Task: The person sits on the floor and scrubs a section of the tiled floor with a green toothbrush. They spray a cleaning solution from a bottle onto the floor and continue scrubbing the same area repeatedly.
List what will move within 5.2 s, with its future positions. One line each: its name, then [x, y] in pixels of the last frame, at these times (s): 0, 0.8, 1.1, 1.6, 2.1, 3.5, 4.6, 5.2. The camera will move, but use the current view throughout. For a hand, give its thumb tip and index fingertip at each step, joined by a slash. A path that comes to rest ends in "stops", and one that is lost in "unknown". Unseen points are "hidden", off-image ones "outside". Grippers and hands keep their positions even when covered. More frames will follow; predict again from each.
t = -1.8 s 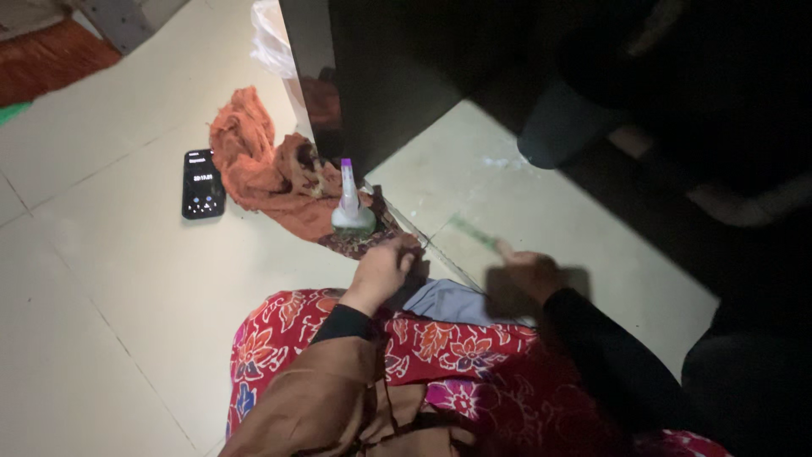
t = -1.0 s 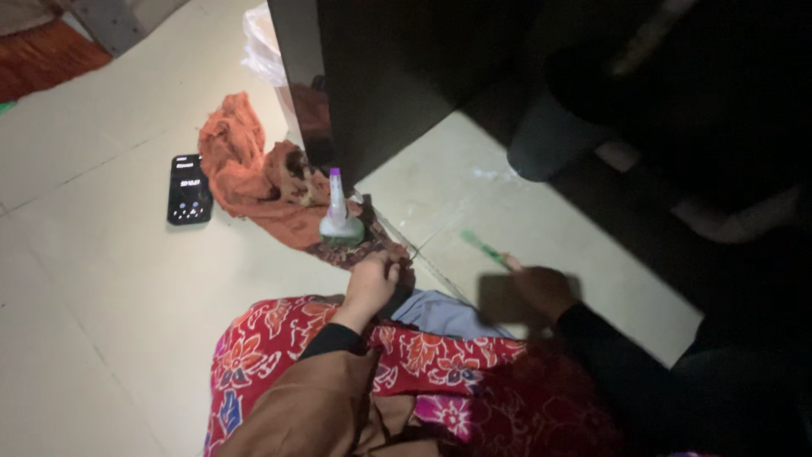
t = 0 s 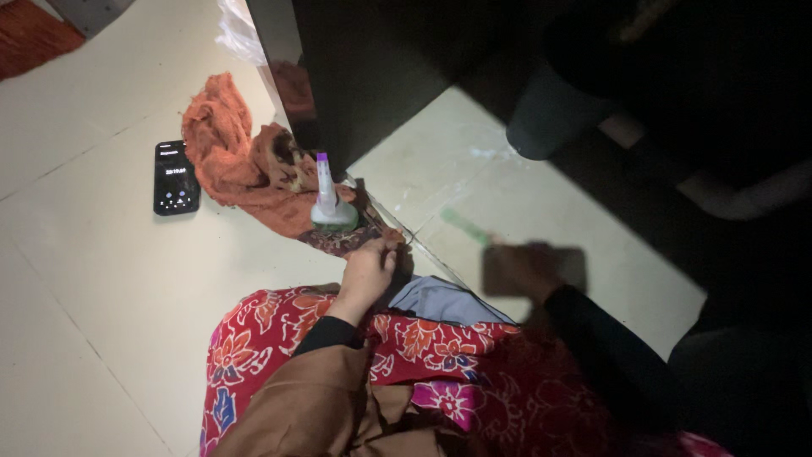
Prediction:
green toothbrush: [472, 230] [469, 217] [474, 202] [475, 184] [476, 197] [455, 241] [443, 203] [470, 231]
right hand: [504, 251]/[502, 240] [505, 231]/[506, 226] [513, 223]/[515, 218] [506, 212]/[508, 207] [501, 217]/[504, 211] [481, 258]/[475, 238] [475, 237]/[472, 219] [504, 256]/[503, 247]

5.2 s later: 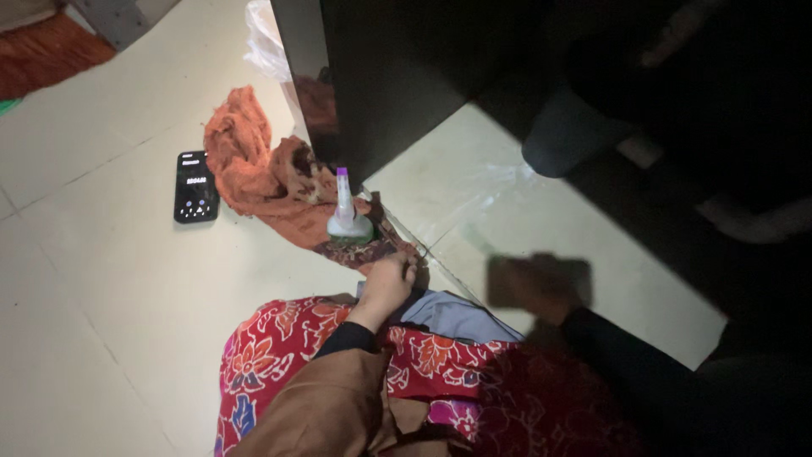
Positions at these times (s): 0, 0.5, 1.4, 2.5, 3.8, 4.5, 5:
green toothbrush: [483, 248] [493, 231] [478, 277] [493, 251] [532, 225] [534, 199] [525, 193]
right hand: [516, 273]/[515, 265] [499, 286]/[499, 277] [515, 295]/[511, 288] [511, 276]/[504, 259] [548, 260]/[547, 252] [542, 228]/[541, 227] [526, 223]/[530, 225]

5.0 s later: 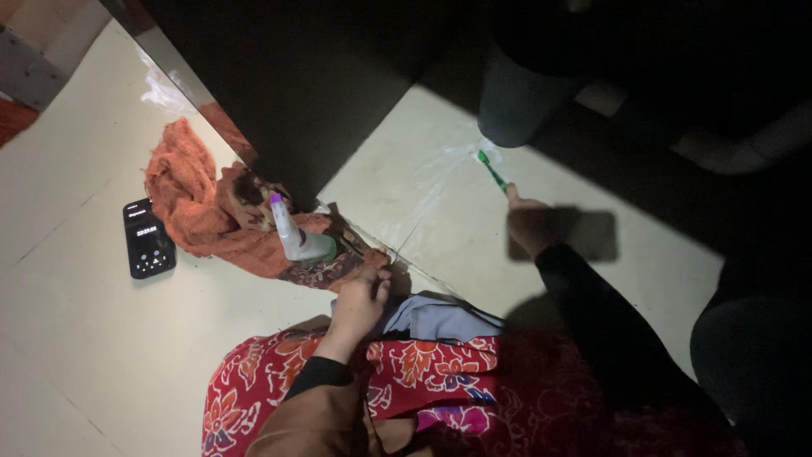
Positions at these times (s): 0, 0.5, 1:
green toothbrush: [495, 174] [485, 171] [437, 225]
right hand: [502, 206]/[507, 205] [485, 197]/[488, 194] [476, 230]/[474, 226]

